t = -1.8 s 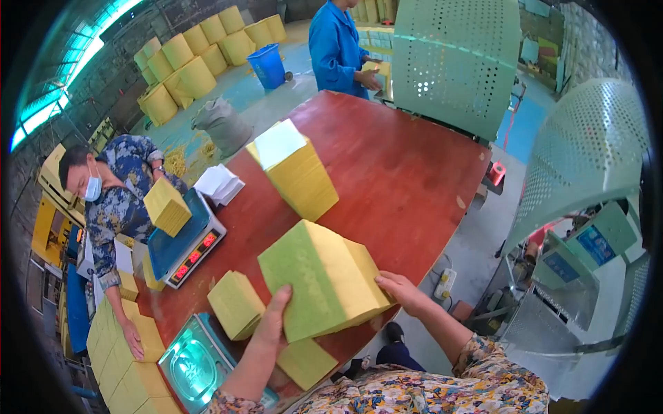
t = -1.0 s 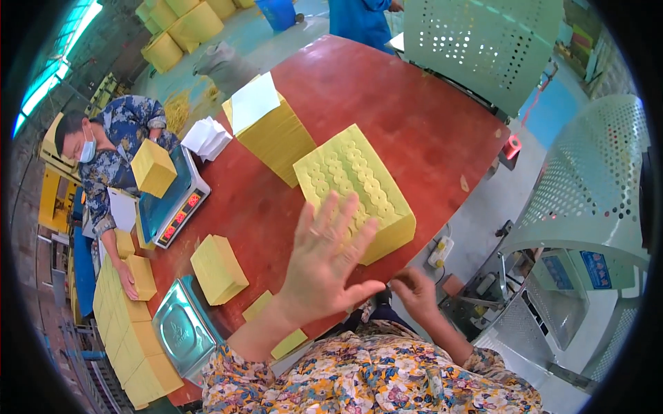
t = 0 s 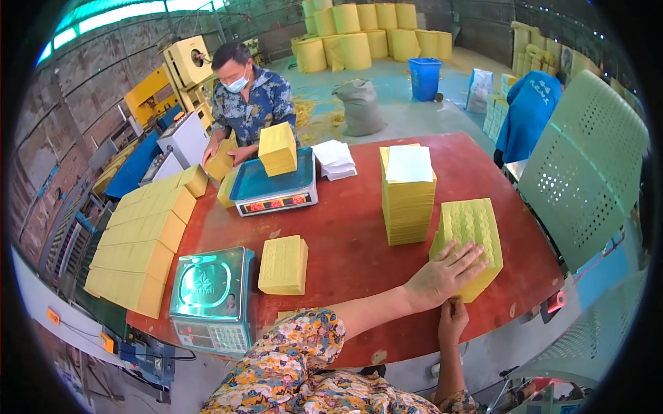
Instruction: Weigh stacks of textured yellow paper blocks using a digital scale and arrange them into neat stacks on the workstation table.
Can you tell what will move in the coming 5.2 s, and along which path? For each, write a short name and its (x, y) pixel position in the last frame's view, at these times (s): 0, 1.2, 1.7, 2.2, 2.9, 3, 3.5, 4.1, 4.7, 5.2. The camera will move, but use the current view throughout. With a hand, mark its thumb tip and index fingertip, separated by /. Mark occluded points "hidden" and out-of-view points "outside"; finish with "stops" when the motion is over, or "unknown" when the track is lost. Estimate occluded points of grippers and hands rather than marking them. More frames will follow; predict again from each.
tall embossed yellow paper stack: (468, 246) (473, 245) (477, 243) (475, 217) (453, 184) (453, 185) (458, 180) (508, 160) hidden hidden
yellow paper stack with white top sheet: (408, 195) (408, 195) (408, 195) (408, 195) (408, 195) (408, 195) (415, 184) (477, 157) stops
left hand: (463, 281)/(486, 261) (459, 285)/(484, 260) (456, 283)/(484, 259) (466, 245)/(486, 219) (381, 226)/(358, 205) (392, 232)/(375, 207) (413, 232)/(406, 217) (474, 197)/(459, 172) (392, 312)/(391, 296) (280, 347)/(284, 340)
right hand: (448, 301)/(448, 303) (445, 303)/(447, 304) (444, 304)/(445, 304) (449, 273)/(451, 277) (445, 231)/(445, 234) (447, 232)/(446, 234) (466, 217)/(478, 204) (510, 183)/(509, 176) (501, 224)/(499, 218) (418, 274)/(413, 273)

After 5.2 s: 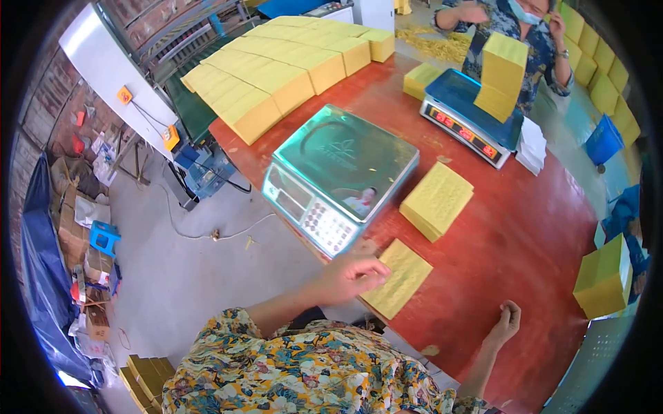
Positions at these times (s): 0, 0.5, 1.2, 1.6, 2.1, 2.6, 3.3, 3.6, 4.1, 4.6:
embossed yellow paper block: (254, 117) (254, 117) (254, 135) (241, 163) (304, 117) (341, 128) (332, 137) stops
embossed yellow paper block: (293, 89) (293, 89) (293, 89) (293, 89) (293, 89) (293, 89) (292, 87) (295, 98) (266, 147) (245, 162)
left hand: (380, 282)/(386, 276) (246, 172)/(251, 169) (257, 125)/(260, 112) (229, 158)/(236, 140) (284, 113)/(302, 114) (288, 144)/(305, 164) (293, 103)/(283, 80) (282, 112)/(282, 91) (224, 152)/(233, 130) (227, 163)/(243, 163)
right hand: (508, 308)/(506, 304) (338, 251)/(335, 244) (236, 204)/(238, 200) (237, 186)/(243, 179) (273, 132)/(289, 117) (323, 132)/(338, 116) (287, 71)/(289, 65) (295, 89)/(298, 86) (263, 131)/(281, 129) (245, 161)/(265, 164)

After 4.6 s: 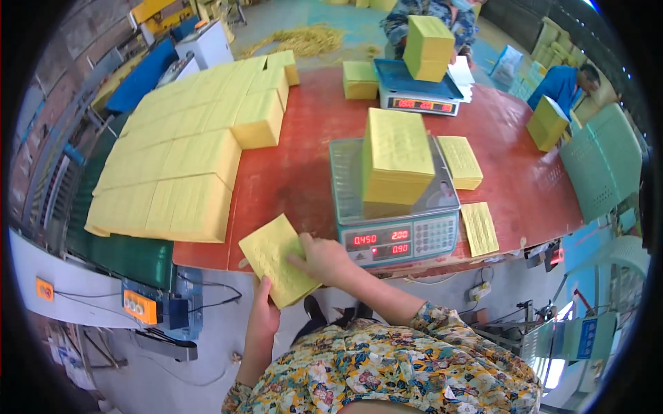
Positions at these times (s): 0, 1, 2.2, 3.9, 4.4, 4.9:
embossed yellow paper block: (280, 261) (408, 103) (388, 115) (413, 116) stops
left hand: (261, 278)/(269, 264) (392, 73)/(393, 94) (361, 118)/(368, 115) unknown
right hand: (290, 258)/(308, 244) (447, 108)/(430, 113) (439, 131)/(426, 125) (511, 398)/(517, 385) unknown

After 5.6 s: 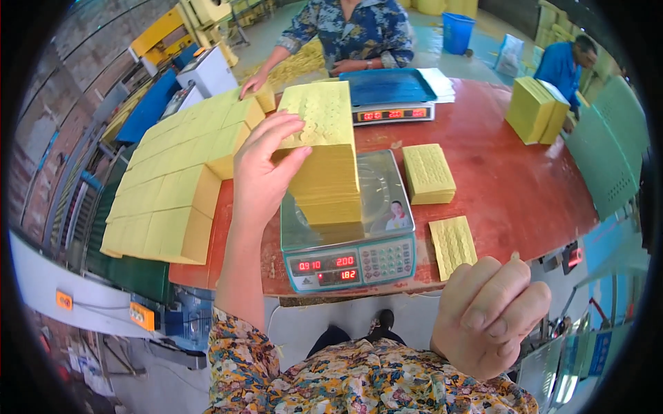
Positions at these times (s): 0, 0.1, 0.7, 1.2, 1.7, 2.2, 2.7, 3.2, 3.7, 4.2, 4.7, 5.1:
embossed yellow paper block: (329, 202) (329, 202) (329, 202) (329, 202) (329, 202) (329, 202) (329, 202) (329, 202) (327, 206) (361, 257) (374, 232) (442, 228)
embossed yellow paper block: (319, 137) (319, 137) (319, 137) (319, 137) (319, 137) (319, 137) (319, 137) (319, 137) (313, 143) (365, 182) (363, 174) (428, 177)
thin bunch of yellow paper sheets: (317, 114) (318, 114) (319, 115) (313, 109) (343, 187) (453, 242) stops
left hand: (305, 150)/(300, 128) (306, 149)/(303, 132) (300, 145)/(298, 137) (292, 136)/(293, 137) (349, 254)/(346, 249) (436, 290)/(431, 261) (448, 286)/(442, 261) (430, 276)/(430, 260) (289, 179)/(299, 172) (322, 224)/(334, 215) (301, 160)/(332, 158) (372, 180)/(382, 168)
right hand: (511, 354)/(498, 334) (504, 322)/(490, 307) (410, 279)/(393, 266) (376, 244)/(364, 237) (385, 216)/(378, 191) (473, 252)/(471, 240) (472, 254)/(472, 240) (460, 241)/(463, 223) (359, 168)/(354, 155) (401, 221)/(399, 202) (394, 241)/(384, 239) (441, 236)/(424, 230)

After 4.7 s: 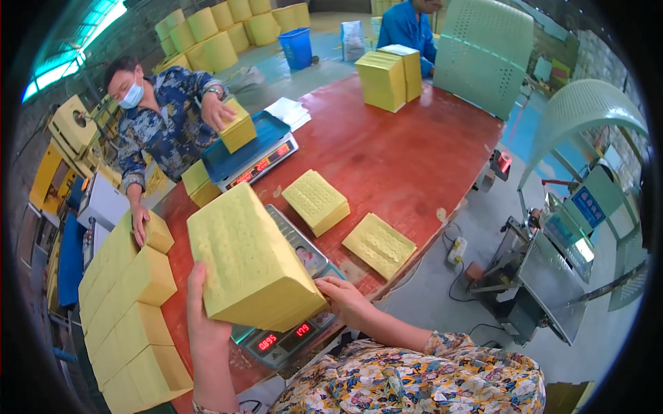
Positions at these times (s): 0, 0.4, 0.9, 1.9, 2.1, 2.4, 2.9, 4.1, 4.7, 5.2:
embossed yellow paper block: (290, 290) (335, 259) (407, 171) (398, 133) (386, 122) (376, 113) (374, 106) (364, 107) stops
embossed yellow paper block: (243, 254) (294, 224) (396, 133) (390, 89) (377, 81) (366, 75) (363, 73) (359, 78) stops
left hand: (189, 272)/(215, 252) (247, 259)/(255, 239) (375, 144)/(374, 147) (399, 122)/(398, 91) (384, 106)/(383, 80) (372, 96)/(373, 73) (374, 93)/(371, 69) (292, 383)/(282, 378) (183, 369)/(176, 363) (149, 292)/(141, 284)
right hand: (319, 280)/(311, 283) (355, 252)/(338, 255) (419, 164)/(408, 171) (399, 155)/(399, 155) (386, 140)/(386, 141) (375, 127)/(376, 128) (375, 121)/(377, 122) (282, 367)/(277, 371) (149, 325)/(145, 324) (136, 262)/(135, 255)

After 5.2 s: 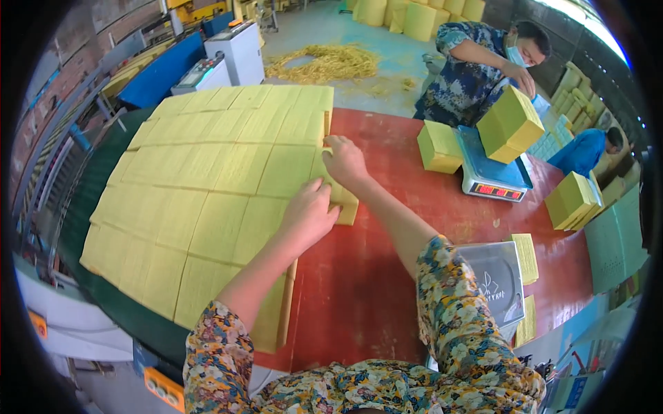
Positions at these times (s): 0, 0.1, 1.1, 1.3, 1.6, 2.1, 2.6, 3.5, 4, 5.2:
embossed yellow paper block: (337, 186) (338, 193) (356, 363) (352, 364) (350, 361) (337, 357) (341, 348) (329, 357) (392, 347) (478, 273)
left hand: (337, 208)/(328, 188) (340, 200)/(332, 189) (365, 375)/(365, 357) (369, 374)/(368, 361) (338, 369)/(316, 353) (322, 365)/(315, 343) (323, 359)/(323, 341) (305, 370)/(316, 357) (350, 373)/(358, 347) (487, 300)/(467, 278)
right hand: (325, 153)/(326, 143) (323, 160)/(332, 157) (383, 361)/(394, 354) (379, 375)/(391, 365) (380, 372)/(392, 363) (364, 382)/(376, 375) (364, 377)/(376, 372) (375, 375)/(370, 376) (443, 364)/(437, 349) (501, 304)/(501, 289)

